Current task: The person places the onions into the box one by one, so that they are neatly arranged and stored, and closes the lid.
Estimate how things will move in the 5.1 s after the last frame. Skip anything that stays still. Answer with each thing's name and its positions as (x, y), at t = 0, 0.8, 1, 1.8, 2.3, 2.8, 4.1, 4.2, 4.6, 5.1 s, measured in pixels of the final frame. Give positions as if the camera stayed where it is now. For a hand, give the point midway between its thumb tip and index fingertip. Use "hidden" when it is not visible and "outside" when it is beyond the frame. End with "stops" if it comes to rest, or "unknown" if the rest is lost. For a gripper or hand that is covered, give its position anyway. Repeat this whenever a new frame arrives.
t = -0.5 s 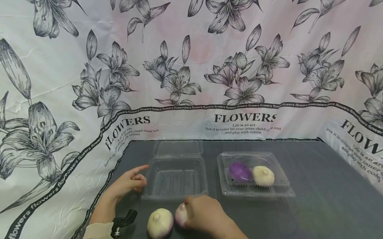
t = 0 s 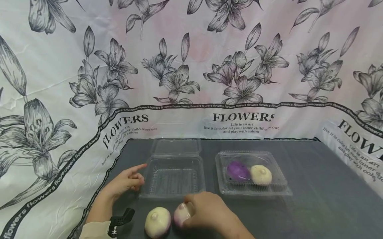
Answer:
pinkish peeled onion: (185, 215) (194, 186) (192, 179) (189, 176) (188, 180) (188, 182) (188, 186) stops
pale yellow peeled onion: (157, 222) (157, 222) (157, 222) (157, 222) (157, 222) (157, 222) (157, 224) (157, 224) (157, 224) (156, 214)
right hand: (187, 215) (198, 184) (196, 178) (193, 175) (191, 178) (192, 180) (156, 222) (157, 224) (157, 224) (157, 213)

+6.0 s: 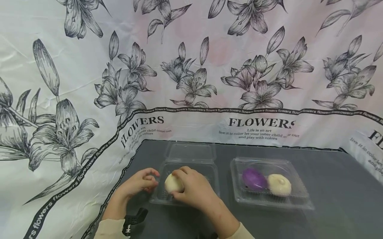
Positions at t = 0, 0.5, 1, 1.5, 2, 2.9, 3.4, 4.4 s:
pale yellow peeled onion: (175, 184) (175, 191) (175, 192) stops
left hand: (162, 180) (162, 181) (160, 170) (164, 165) (163, 165) (164, 165) (164, 169) (157, 191)
right hand: (176, 183) (175, 188) (179, 179) (217, 160) (220, 163) (223, 155) (218, 155) (222, 210)

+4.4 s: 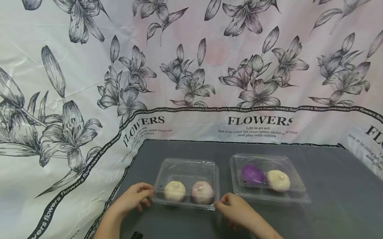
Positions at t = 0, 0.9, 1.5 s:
left hand: (158, 188) (156, 201) (157, 200)

